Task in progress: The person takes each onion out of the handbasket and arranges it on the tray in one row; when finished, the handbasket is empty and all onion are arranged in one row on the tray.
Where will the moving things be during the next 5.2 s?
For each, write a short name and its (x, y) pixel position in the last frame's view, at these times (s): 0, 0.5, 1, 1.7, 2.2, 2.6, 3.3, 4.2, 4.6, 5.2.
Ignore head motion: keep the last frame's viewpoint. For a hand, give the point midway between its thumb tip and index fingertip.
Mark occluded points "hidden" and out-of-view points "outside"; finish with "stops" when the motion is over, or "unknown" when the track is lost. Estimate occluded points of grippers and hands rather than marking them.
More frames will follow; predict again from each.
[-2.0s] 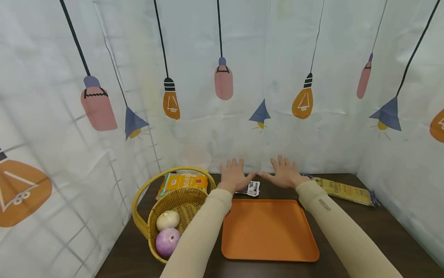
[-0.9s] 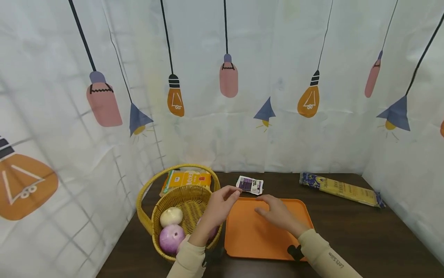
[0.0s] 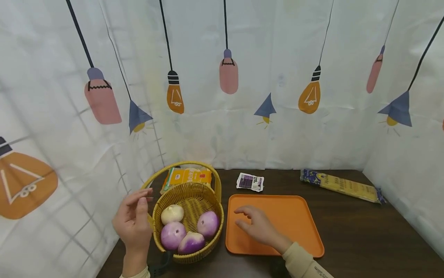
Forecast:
purple onion: (208, 224) (208, 224) (208, 224) (207, 225) (205, 224) (204, 224) (203, 221) (217, 210) (223, 210) (230, 209)
left hand: (135, 197) (122, 197) (146, 211) stops
right hand: (228, 219) (223, 219) (209, 213) (195, 217) (192, 224) (193, 226) (192, 221) (205, 212) (213, 210) (221, 209)

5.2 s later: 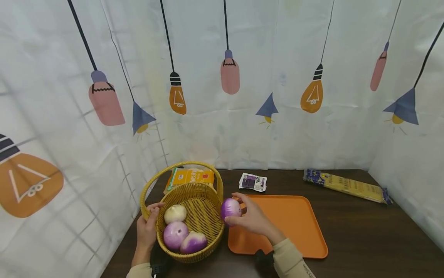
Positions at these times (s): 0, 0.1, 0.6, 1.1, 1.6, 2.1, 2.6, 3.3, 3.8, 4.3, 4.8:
purple onion: (231, 209) (234, 209) (245, 205) (247, 208) (245, 210) (244, 214) (242, 216) (239, 213) stops
right hand: (222, 208) (224, 209) (237, 206) (240, 210) (238, 211) (237, 215) (236, 216) (234, 214) (234, 214) (239, 205) (226, 204)

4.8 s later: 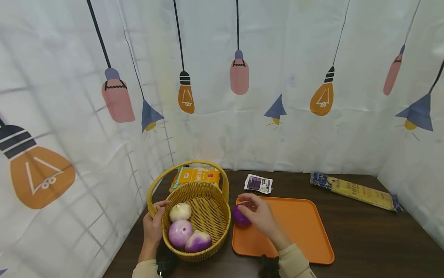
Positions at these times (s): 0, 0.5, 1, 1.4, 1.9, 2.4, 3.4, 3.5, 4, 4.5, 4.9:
white and purple onion: (198, 242) (198, 242) (198, 242) (197, 242) (196, 242) (197, 239) (207, 228) (209, 226) (229, 219) (247, 215) (258, 214)
right hand: (231, 205) (198, 220) (186, 230) (186, 234) (187, 239) (186, 240) (195, 230) (198, 228) (219, 220) (237, 216) (251, 215)

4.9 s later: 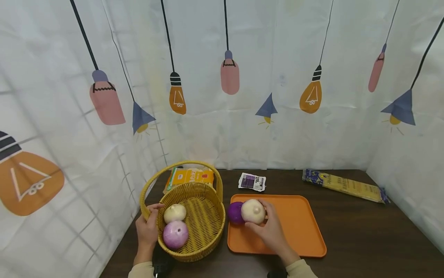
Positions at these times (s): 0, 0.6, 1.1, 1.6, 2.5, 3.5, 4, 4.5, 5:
white and purple onion: (253, 212) (259, 210) (261, 210) stops
right hand: (245, 213) (253, 211) (256, 212) (258, 213) (257, 215) (258, 215) (268, 206) (247, 210) (205, 220)

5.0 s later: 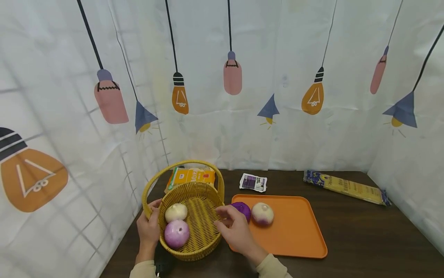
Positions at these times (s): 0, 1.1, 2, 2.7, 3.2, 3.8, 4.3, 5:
purple onion: (177, 233) (177, 233) (177, 236) (178, 237) (182, 232) (186, 221) (194, 222) (209, 223)
right hand: (207, 220) (172, 227) (168, 237) (168, 239) (170, 236) (175, 224) (182, 224) (197, 225)

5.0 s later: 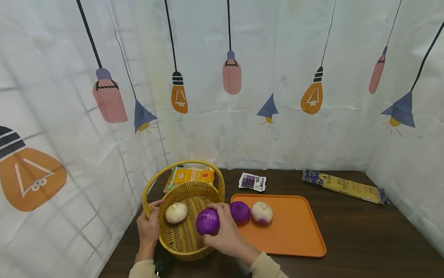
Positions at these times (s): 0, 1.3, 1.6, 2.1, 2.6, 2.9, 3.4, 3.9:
purple onion: (208, 222) (240, 220) (249, 218) (255, 216) (269, 212) (275, 210) (285, 209) (288, 210)
right hand: (197, 224) (231, 222) (240, 221) (248, 218) (262, 213) (270, 212) (279, 210) (283, 212)

